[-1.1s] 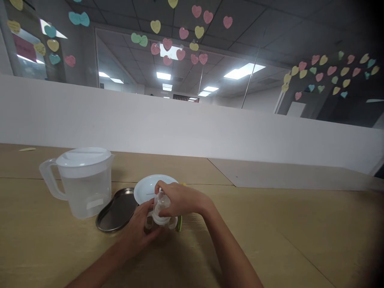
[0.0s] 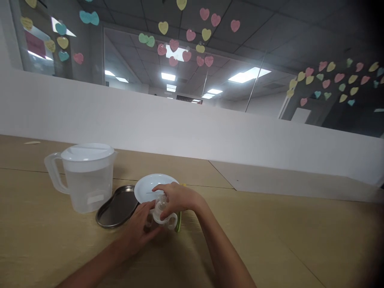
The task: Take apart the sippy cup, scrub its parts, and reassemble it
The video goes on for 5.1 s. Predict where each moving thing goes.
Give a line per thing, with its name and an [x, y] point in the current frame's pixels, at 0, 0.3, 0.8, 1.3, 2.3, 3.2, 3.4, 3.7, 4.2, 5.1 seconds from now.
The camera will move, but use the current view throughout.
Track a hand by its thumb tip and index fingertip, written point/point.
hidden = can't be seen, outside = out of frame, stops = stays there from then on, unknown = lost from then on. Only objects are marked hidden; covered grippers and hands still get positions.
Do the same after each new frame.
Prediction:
clear dome cap: [161, 203] [162, 202] [162, 203] [163, 197] [166, 188] hidden hidden hidden hidden hidden
white screw collar ring: [161, 215] [161, 215] [161, 215] [161, 215] [161, 215] [163, 211] [163, 211] [164, 207] [165, 197] [162, 177]
clear silicone nipple: hidden hidden hidden hidden [163, 203] [162, 204] [162, 204] [163, 199] [165, 191] [163, 172]
weighted straw with disc top: hidden hidden hidden hidden hidden hidden hidden hidden [163, 209] [159, 191]
left hand: [160, 225]/[158, 204] [159, 225]/[158, 204] [158, 224]/[157, 203] [159, 225]/[157, 200] [160, 225]/[157, 198] [159, 222]/[156, 200] [159, 222]/[156, 200] [159, 222]/[155, 197] [159, 223]/[157, 199] [151, 219]/[155, 198]
right hand: [164, 218]/[152, 191] [164, 219]/[157, 201] [164, 220]/[157, 203] [160, 214]/[157, 198] [160, 184]/[167, 191] [159, 215]/[163, 204] [168, 214]/[156, 207] [160, 204]/[162, 197] [171, 186]/[161, 186] [170, 169]/[165, 170]

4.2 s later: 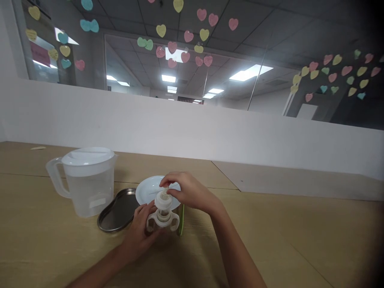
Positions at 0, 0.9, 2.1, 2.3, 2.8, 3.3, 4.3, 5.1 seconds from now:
white screw collar ring: [163, 201] [160, 180] [149, 202] [146, 205] [141, 204] [145, 203] [165, 192] [170, 194]
clear silicone nipple: [165, 194] [162, 174] [151, 196] [149, 198] [155, 189] [160, 181] hidden hidden
weighted straw with disc top: [163, 213] [159, 194] hidden hidden hidden hidden hidden hidden
left hand: [160, 227]/[158, 202] [151, 223]/[156, 201] [145, 213]/[145, 193] [146, 211]/[146, 194] [143, 209]/[143, 192] [146, 210]/[145, 195] [134, 200]/[129, 184] unknown
right hand: [171, 189]/[161, 189] [169, 172]/[164, 173] [154, 194]/[152, 191] [150, 203]/[144, 199] [147, 198]/[144, 198] [156, 185]/[156, 179] [163, 194]/[165, 186] [174, 194]/[169, 184]

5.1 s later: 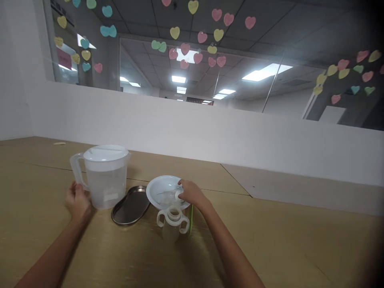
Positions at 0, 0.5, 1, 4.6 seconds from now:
translucent plastic pitcher: hidden hidden [141, 163] [112, 171]
right hand: [183, 195]/[179, 185] [181, 189]/[178, 180] [182, 177]/[181, 169] [195, 205]/[193, 213]

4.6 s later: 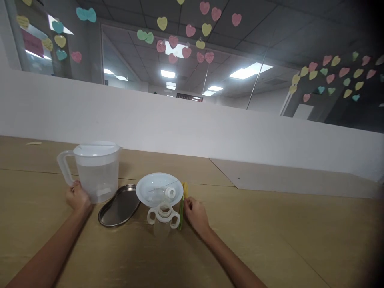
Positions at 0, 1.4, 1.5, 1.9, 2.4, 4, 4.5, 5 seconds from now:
yellow sponge brush with green handle: [184, 205] [241, 223] [242, 215] [245, 180] [221, 139] [183, 187] stops
left hand: [79, 181]/[81, 183] [100, 251]/[103, 241] [100, 249]/[103, 240] [116, 200]/[117, 194] [159, 160]/[160, 159] [159, 202]/[161, 205] [160, 201]/[161, 207] [159, 194]/[161, 197]
right hand: [186, 199]/[184, 206] [233, 242]/[228, 249] [233, 234]/[228, 240] [233, 193]/[229, 199] [212, 155]/[207, 159] [191, 203]/[186, 205] stops

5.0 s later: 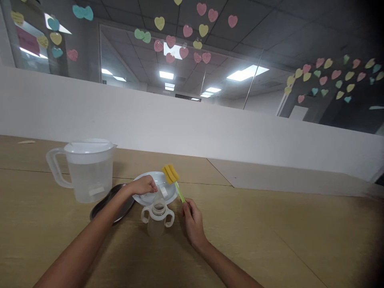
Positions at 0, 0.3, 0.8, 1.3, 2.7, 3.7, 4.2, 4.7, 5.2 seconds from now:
yellow sponge brush with green handle: [176, 185] [175, 185] [176, 185] [176, 185] [181, 186] [173, 188] [173, 187] [176, 186] [172, 193]
clear dome cap: hidden hidden hidden hidden [151, 189] [151, 189] [153, 189] [163, 162] [165, 175]
weighted straw with disc top: hidden [156, 190] [157, 182] [159, 165] [151, 163] [121, 189] [109, 200] hidden hidden
left hand: [154, 192]/[156, 195] [154, 188]/[155, 187] [162, 180]/[162, 179] [162, 164]/[163, 164] [157, 162]/[151, 160] [134, 181]/[136, 179] [150, 188]/[155, 183] [162, 164]/[161, 150] [170, 171]/[172, 162]
right hand: [185, 202]/[179, 204] [184, 202]/[179, 205] [183, 203]/[177, 203] [184, 205]/[179, 202] [188, 207]/[181, 203] [184, 209]/[178, 205] [184, 208]/[178, 206] [185, 208]/[179, 204] [183, 213]/[177, 208]

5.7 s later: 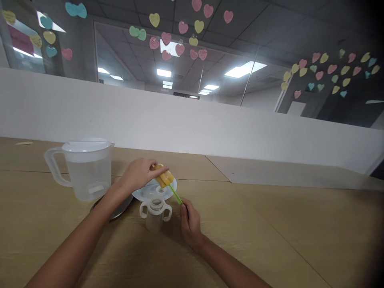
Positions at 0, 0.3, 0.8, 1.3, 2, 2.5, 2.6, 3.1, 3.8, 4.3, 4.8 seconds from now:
yellow sponge brush with green handle: [171, 187] [182, 179] [176, 179] [176, 179] [171, 181] [170, 184] [169, 185] [170, 185] [176, 182] [177, 183] [176, 185]
clear dome cap: [159, 170] [139, 162] [122, 192] hidden hidden hidden hidden hidden [126, 197] hidden hidden
clear silicone nipple: hidden hidden hidden hidden [154, 170] [158, 166] [157, 166] [155, 167] [161, 160] [163, 166] [161, 166]
left hand: [168, 167]/[157, 173] [142, 160]/[139, 151] [122, 189]/[132, 182] [150, 183]/[154, 177] [153, 175]/[159, 159] [159, 158]/[157, 151] [158, 158]/[158, 153] [156, 156]/[160, 155] [162, 162]/[162, 151] [167, 167]/[165, 158] [163, 158]/[159, 166]
right hand: [182, 205]/[176, 203] [187, 198]/[182, 198] [185, 199]/[179, 199] [184, 198]/[179, 199] [182, 199]/[176, 200] [178, 206]/[173, 201] [178, 207]/[172, 201] [178, 207]/[173, 201] [184, 200]/[179, 204] [185, 202]/[179, 205] [184, 205]/[178, 207]

